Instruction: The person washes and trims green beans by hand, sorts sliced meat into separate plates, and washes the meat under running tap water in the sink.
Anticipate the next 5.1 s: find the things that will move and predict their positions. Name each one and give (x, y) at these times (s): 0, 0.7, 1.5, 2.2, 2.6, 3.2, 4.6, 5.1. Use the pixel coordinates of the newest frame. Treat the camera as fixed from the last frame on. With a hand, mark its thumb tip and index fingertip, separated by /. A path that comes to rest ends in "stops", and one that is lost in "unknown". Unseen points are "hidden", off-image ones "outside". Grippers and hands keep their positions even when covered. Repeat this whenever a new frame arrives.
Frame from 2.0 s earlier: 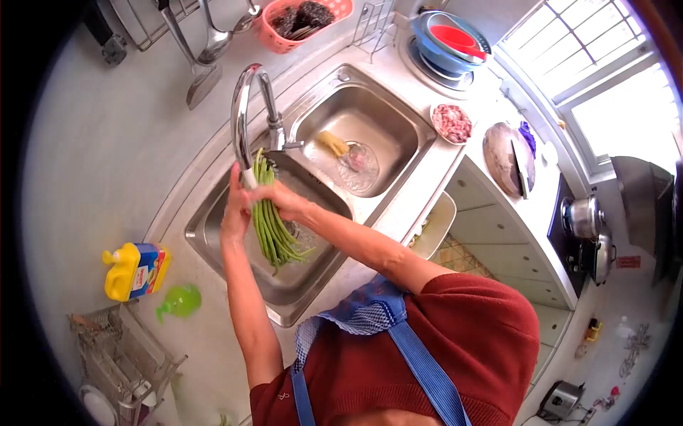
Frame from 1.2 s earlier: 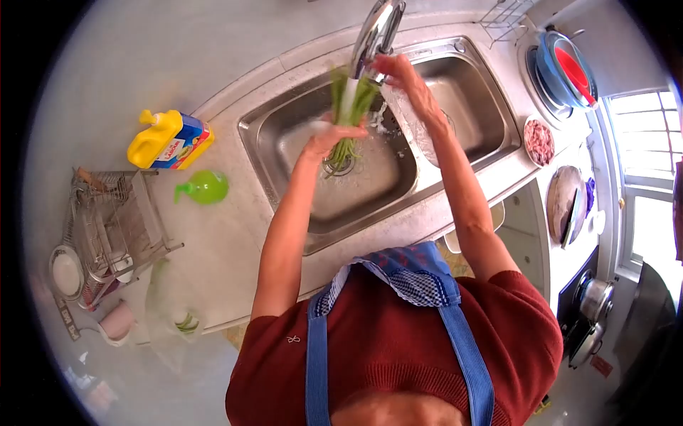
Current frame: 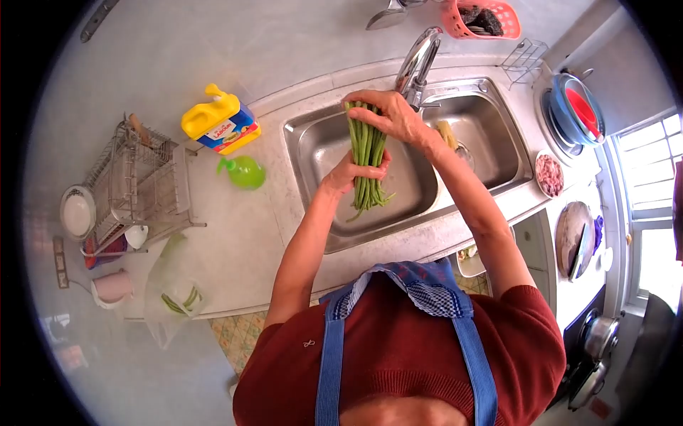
bunch of green beans: (367, 152) (373, 161) (358, 144) (556, 210) (589, 249) (569, 245) (581, 235) (581, 235)
steel cleaver: (581, 250) (581, 250) (581, 250) (589, 251) (591, 282) (605, 291) (592, 229) (592, 229)
left hand: (380, 174)/(388, 158) (392, 177)/(396, 161) (380, 171)/(377, 160) (575, 240)/(579, 223) (603, 262)/(605, 257) (579, 259)/(585, 256) (521, 228)/(521, 214) (515, 208)/(512, 196)
right hand: (355, 114)/(349, 102) (381, 125)/(373, 112) (426, 207)/(423, 190) (576, 262)/(586, 262) (586, 291)/(591, 287) (602, 294)/(609, 285) (561, 201)/(556, 199) (559, 197)/(556, 196)

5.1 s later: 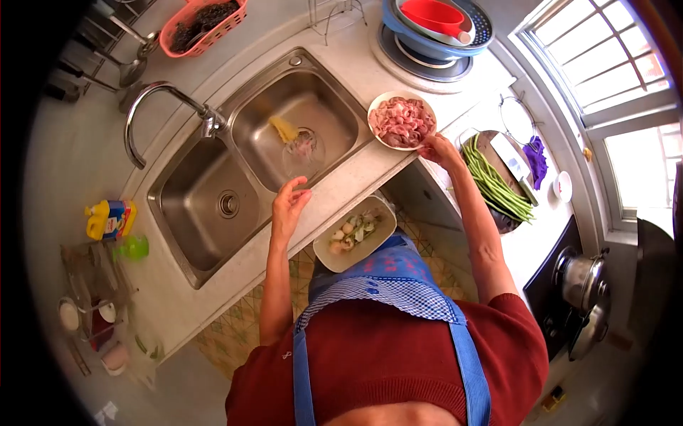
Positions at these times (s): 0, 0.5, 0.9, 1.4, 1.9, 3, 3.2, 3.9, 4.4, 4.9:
white plate with flower print: (402, 120) (398, 123) (346, 138) (245, 187) (183, 223) (189, 223) (185, 227) (179, 250) (188, 241) (190, 239)
white plate with dark patterned rim: (68, 315) (68, 315) (68, 315) (68, 315) (68, 315) (68, 315) (68, 315) (66, 299) (121, 303) (177, 270)
dark red meat slices: (403, 121) (399, 124) (348, 140) (247, 188) (184, 224) (191, 223) (187, 228) (180, 252) (189, 242) (191, 239)
left hand: (308, 193)/(303, 179) (299, 207)/(293, 195) (289, 196)/(276, 181) (203, 232)/(194, 217) (158, 262)/(153, 252) (99, 304)/(88, 302) (77, 329)/(72, 333) (66, 313)/(67, 316) (127, 328)/(125, 322) (172, 288)/(177, 287)
right hand: (424, 138)/(422, 138) (423, 140)/(419, 139) (380, 153)/(373, 152) (263, 200)/(263, 193) (196, 233)/(196, 229) (199, 225)/(200, 224) (195, 236)/(194, 230) (191, 270)/(191, 267) (198, 258)/(200, 253) (201, 256)/(201, 248)

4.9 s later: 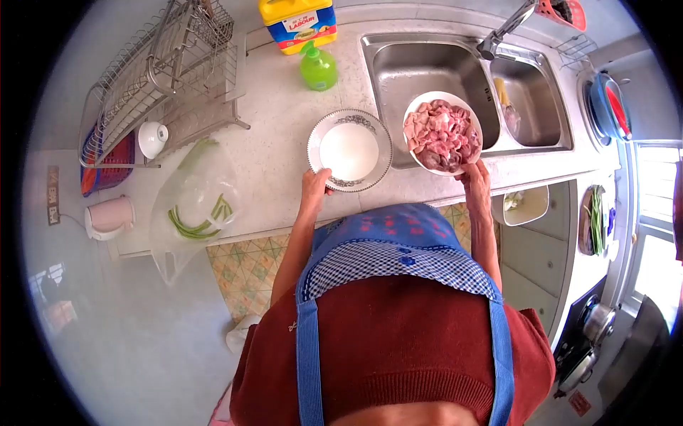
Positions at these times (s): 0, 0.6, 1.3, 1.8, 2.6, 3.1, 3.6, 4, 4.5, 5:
white plate with flower print: (442, 133) (437, 124) (421, 111) (324, 150) (315, 151) (306, 153) (287, 154) (309, 152) (317, 152) (302, 148)
white plate with dark patterned rim: (349, 150) (357, 178) stops
dark red meat slices: (444, 135) (442, 127) (426, 106) (327, 149) (311, 151) (303, 147) (291, 144) (307, 148) (322, 147) (339, 158)
left hand: (331, 168)/(334, 171) (393, 109)/(412, 110) (384, 113)/(402, 108) (295, 172)/(307, 172) (286, 182)/(297, 168) (281, 186)/(291, 163) (269, 191)/(277, 171) (281, 187)/(290, 166) (289, 179)/(296, 170) (278, 179)/(285, 164)
right hand: (466, 163)/(460, 155) (475, 145)/(463, 138) (410, 139)/(403, 90) (325, 155)/(308, 140) (320, 151)/(287, 150) (315, 140)/(286, 131) (368, 178)/(351, 149) (340, 177)/(299, 126) (330, 154)/(310, 134) (357, 152)/(349, 141)

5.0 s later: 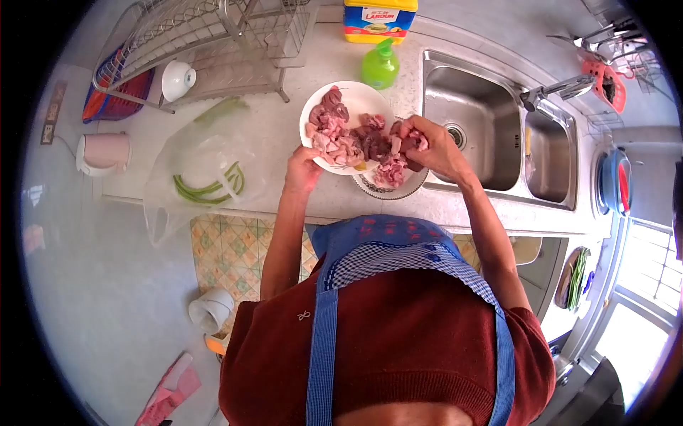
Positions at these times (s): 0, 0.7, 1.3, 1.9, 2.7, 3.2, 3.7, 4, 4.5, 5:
white plate with flower print: (348, 128) (351, 125) (344, 119) (373, 138) (370, 136) (365, 136) (349, 136) (345, 135) (348, 134) (332, 128)
dark red meat slices: (392, 149) (385, 178) (389, 168) (387, 169) stops
left hand: (315, 151)/(325, 138) (318, 148)/(328, 138) (309, 142)/(322, 132) (328, 149)/(345, 146) (328, 151)/(342, 144) (324, 152)/(338, 144) (308, 155)/(321, 152) (306, 154)/(318, 148) (309, 153)/(318, 144) (293, 149)/(304, 148)
right hand: (409, 149)/(405, 137) (370, 153)/(363, 123) (402, 162)/(397, 149) (371, 139)/(347, 114) (400, 131)/(382, 114) (390, 141)/(374, 126) (402, 135)/(391, 127) (416, 140)/(409, 130) (379, 148)/(367, 130) (413, 131)/(408, 119)

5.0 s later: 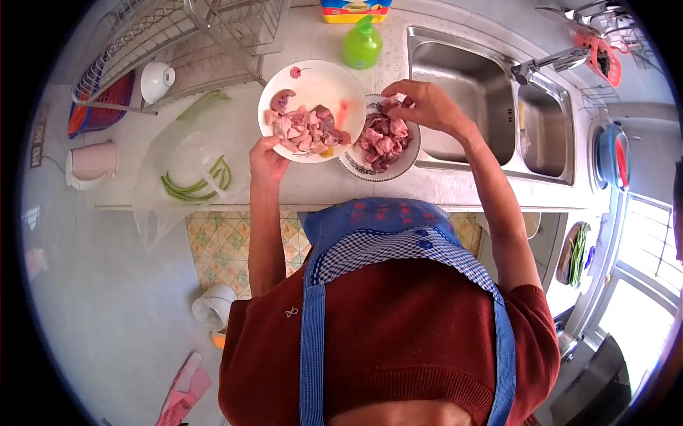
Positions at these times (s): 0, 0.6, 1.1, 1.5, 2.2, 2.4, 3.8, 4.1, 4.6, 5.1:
white plate with flower print: (312, 111) (339, 120) (330, 117) (333, 116) (322, 120) (314, 117) (329, 114) (334, 115) (325, 115) (319, 113)
left hand: (272, 137)/(283, 134) (297, 139)/(311, 134) (289, 139)/(303, 130) (293, 136)/(311, 117) (285, 145)/(301, 130) (274, 144)/(292, 125) (287, 134)/(307, 118) (292, 135)/(312, 116) (283, 137)/(304, 117) (279, 137)/(298, 115)
right hand: (396, 107)/(390, 95) (336, 107)/(322, 98) (397, 107)/(396, 97) (351, 145)/(338, 117) (384, 123)/(373, 113) (374, 119)/(372, 110) (336, 105)/(322, 99) (320, 112)/(314, 96) (329, 92)/(319, 94) (397, 125)/(395, 112)

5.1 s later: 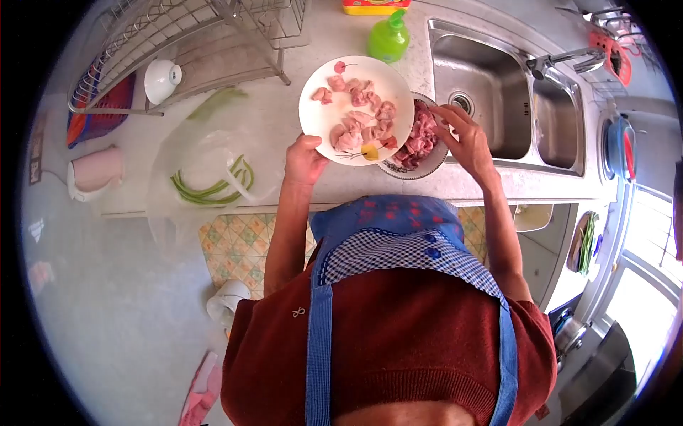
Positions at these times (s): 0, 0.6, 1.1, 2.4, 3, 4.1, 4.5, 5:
white plate with flower print: (355, 111) (373, 115) (372, 116) (345, 98) (339, 106) (330, 118) stops
white plate with dark patterned rim: (414, 140) (414, 140) (414, 140) (414, 140) (436, 130) (427, 119) (428, 120) (436, 123)
dark red meat slices: (418, 138) (418, 138) (418, 138) (417, 131) (427, 129) (424, 123) stops
left hand: (315, 137)/(331, 113) (331, 138)/(349, 118) (329, 139)/(348, 119) (308, 130)/(316, 105) (309, 139)/(315, 117) (314, 147)/(323, 144) (363, 172)/(369, 171) (403, 149)/(407, 140)
right hand: (438, 126)/(436, 112) (390, 125)/(389, 109) (400, 114)/(403, 105) (426, 149)/(421, 142) (466, 129)/(461, 126) (464, 137)/(458, 133) (465, 139)/(461, 133) (413, 145)/(419, 105)

